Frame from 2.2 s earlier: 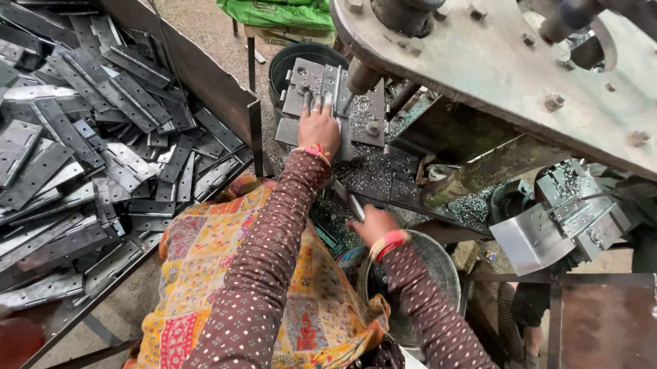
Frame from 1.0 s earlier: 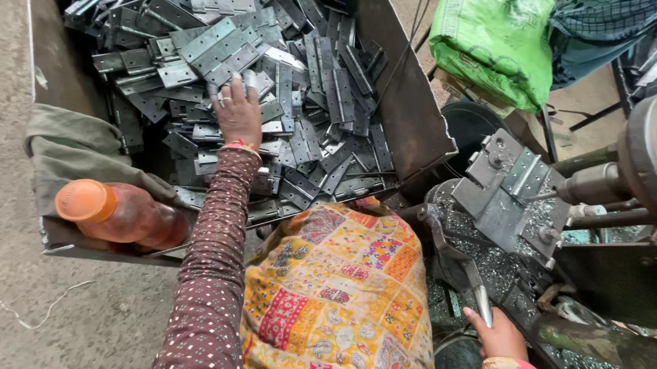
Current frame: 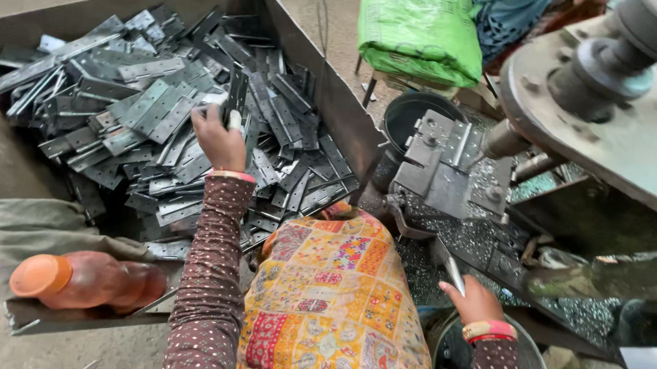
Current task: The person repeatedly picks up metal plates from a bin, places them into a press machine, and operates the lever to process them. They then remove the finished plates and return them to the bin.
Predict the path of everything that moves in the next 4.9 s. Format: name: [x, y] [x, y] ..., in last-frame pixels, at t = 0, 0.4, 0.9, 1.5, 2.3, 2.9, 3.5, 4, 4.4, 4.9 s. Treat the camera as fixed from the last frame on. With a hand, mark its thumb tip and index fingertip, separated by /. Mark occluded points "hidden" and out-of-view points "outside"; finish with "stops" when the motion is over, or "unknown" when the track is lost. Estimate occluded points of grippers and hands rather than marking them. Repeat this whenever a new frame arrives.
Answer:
steel press lever handle: [450, 266] [443, 254] [442, 249] [428, 264] [441, 253] [442, 254] [443, 253] [441, 244] [453, 258] [453, 258]
steel hinge plate: [235, 94] [408, 133] [440, 190] [442, 162] [451, 158] [455, 157] [458, 143] [448, 160] [457, 223] [423, 167]
left hand: [237, 112]/[224, 105] [399, 162]/[411, 147] [441, 215]/[431, 194] [429, 180]/[426, 167] [441, 185]/[438, 178] [443, 184]/[439, 178] [443, 170]/[439, 168] [438, 194]/[431, 190] [441, 231]/[450, 217] [436, 183]/[421, 164]
right hand: [442, 283]/[460, 291] [433, 271]/[453, 277] [428, 269]/[453, 270] [419, 284]/[436, 291] [432, 279]/[451, 277] [432, 276]/[454, 279] [435, 275]/[456, 279] [447, 257]/[466, 257] [471, 250]/[495, 248] [476, 254]/[494, 248]

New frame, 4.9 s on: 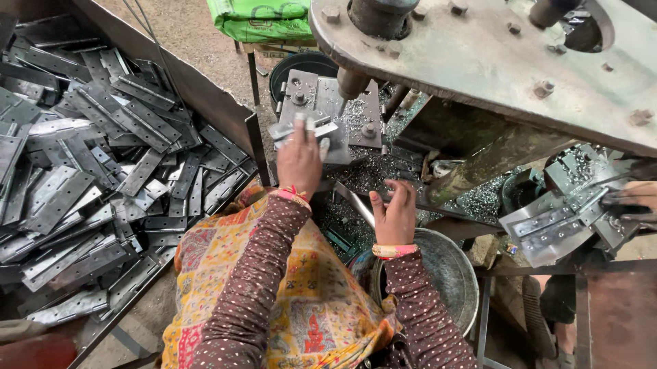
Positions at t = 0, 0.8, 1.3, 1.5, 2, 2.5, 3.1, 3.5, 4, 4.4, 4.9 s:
steel press lever handle: [358, 205] [358, 205] [353, 211] [354, 219] [354, 222] [353, 221] [356, 220] [356, 200] [360, 202] [365, 206] [358, 208]
steel hinge plate: [306, 131] [315, 129] [329, 127] [331, 126] [332, 116] [327, 105] [327, 92] stops
steel hinge plate: hidden hidden hidden hidden hidden hidden hidden [42, 209] [51, 185] [53, 190] [301, 136]
left hand: [324, 142]/[306, 130] [325, 145]/[300, 132] [333, 151]/[327, 143] [327, 151]/[325, 144] [328, 144]/[326, 141] [332, 139]/[327, 139] [330, 131]/[328, 132] [208, 166]/[204, 155] [81, 173]/[75, 173] [88, 186]/[80, 176] [311, 141]/[294, 122]
right hand: [372, 194]/[390, 183] [369, 195]/[385, 189] [349, 228]/[372, 207] [352, 240]/[368, 223] [354, 242]/[370, 239] [353, 240]/[370, 235] [354, 240]/[372, 240] [363, 219]/[381, 220] [365, 221]/[383, 225] [368, 224]/[383, 218] [354, 226]/[375, 221]

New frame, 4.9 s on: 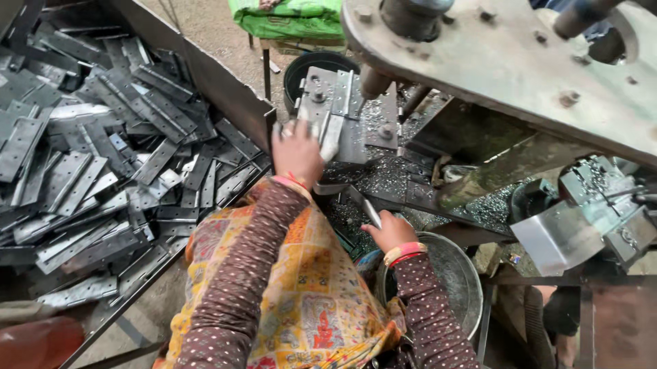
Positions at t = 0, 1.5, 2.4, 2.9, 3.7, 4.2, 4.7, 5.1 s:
steel press lever handle: [368, 209] [368, 205] [363, 225] [375, 207] [375, 207] [361, 221] [363, 221] [358, 226]
steel hinge plate: [323, 133] [348, 116] [349, 101] [364, 167] [344, 137] [349, 133] [350, 119] [343, 111]
left hand: [328, 140]/[313, 121] [348, 143]/[344, 142] [342, 129]/[340, 121] [353, 186]/[355, 176] [339, 165]/[336, 154] [340, 161]/[340, 149] [342, 157]/[340, 149] [345, 148]/[341, 144]
right hand: [362, 227]/[382, 223] [365, 227]/[386, 223] [357, 240]/[375, 241] [390, 194]/[413, 185] [373, 201]/[401, 188] [364, 243]/[379, 232] [362, 243]/[379, 240] [358, 245]/[372, 243]

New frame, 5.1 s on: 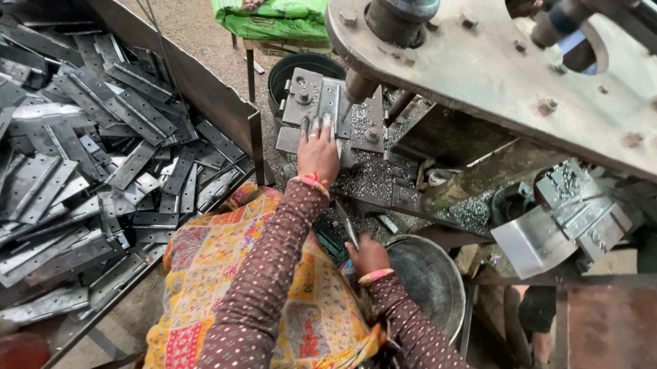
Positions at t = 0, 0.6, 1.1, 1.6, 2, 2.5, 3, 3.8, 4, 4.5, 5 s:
steel press lever handle: [347, 224] [361, 227] [354, 215] [344, 213] [355, 207] [357, 205] [352, 222] [355, 206] [351, 209] [353, 205] [353, 199]
steel hinge plate: [333, 108] [343, 99] [332, 96] [332, 96] [332, 96] [332, 96] [332, 96] hidden hidden hidden hidden
steel hinge plate: [46, 190] [46, 190] [46, 190] [61, 236] [194, 163] [335, 141] [335, 129] [338, 111] [337, 100] [337, 89] [332, 119]
left hand: [334, 146]/[331, 142] [344, 132]/[343, 131] [104, 187]/[81, 173] [73, 251]/[64, 258] [204, 181]/[199, 169] [343, 168]/[332, 153] [336, 152]/[330, 146] [331, 142]/[329, 137] [334, 131]/[332, 132] [329, 123]/[328, 125] [334, 158]/[330, 157]
right hand: [347, 244]/[361, 241] [357, 244]/[374, 246] [356, 234]/[371, 227] [343, 235]/[359, 229] [351, 228]/[367, 224] [351, 226]/[369, 220] [351, 240]/[365, 243] [352, 229]/[368, 222] [349, 229]/[365, 224] [349, 227]/[366, 225] [360, 201]/[378, 195]

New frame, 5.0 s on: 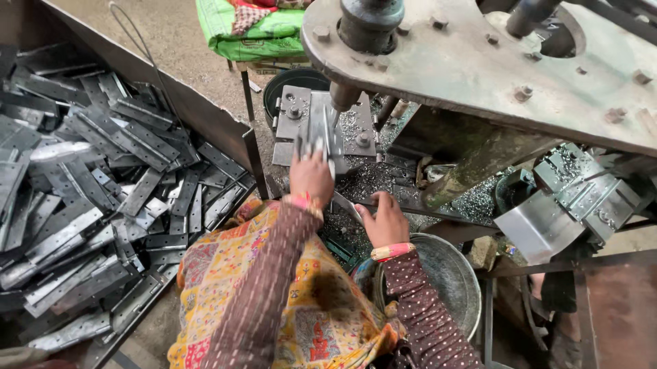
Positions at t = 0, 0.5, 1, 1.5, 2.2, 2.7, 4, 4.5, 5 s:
steel press lever handle: [349, 208] [358, 210] [358, 210] [349, 226] [356, 214] [353, 216] [365, 217] [373, 213] [368, 220]
steel hinge plate: [321, 133] [345, 151] [323, 147] [323, 138] [324, 138] [326, 130] [335, 111] stops
steel hinge plate: hidden hidden hidden hidden hidden hidden hidden [84, 192] [244, 139]
left hand: [327, 171]/[324, 169] [344, 164]/[339, 159] [332, 173]/[317, 157] [323, 161]/[320, 149] [324, 169]/[321, 162] [323, 164]/[320, 156] [192, 207]/[186, 201] [103, 206]/[102, 203] [236, 138]/[226, 115]
right hand: [357, 209]/[374, 201] [368, 205]/[388, 195] [363, 207]/[383, 199] [352, 249]/[365, 238] [356, 236]/[373, 228] [355, 240]/[371, 232] [369, 235]/[391, 237] [375, 234]/[395, 231] [366, 236]/[385, 234]

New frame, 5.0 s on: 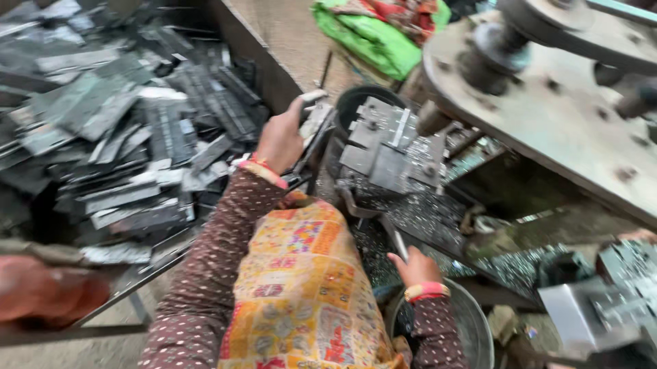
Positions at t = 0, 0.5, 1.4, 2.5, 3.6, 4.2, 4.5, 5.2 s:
steel press lever handle: [396, 239] [390, 232] [397, 235] [396, 229] [398, 231] [398, 231] [398, 231] [381, 245]
steel hinge plate: [313, 128] [377, 171] [392, 158] [397, 138] [386, 156] [380, 149] [373, 148] [388, 154]
left hand: [307, 125]/[305, 102] [384, 191]/[372, 179] [391, 169]/[388, 167] [390, 163]/[387, 159] [381, 193]/[377, 188] [401, 170]/[397, 163] [381, 164]/[367, 142] [378, 182]/[377, 173]
right hand: [390, 254]/[409, 259] [384, 253]/[405, 254] [393, 258]/[410, 254] [392, 251]/[412, 250] [406, 221]/[427, 219] [432, 226]/[457, 219] [424, 225]/[451, 221] [373, 270]/[392, 258]

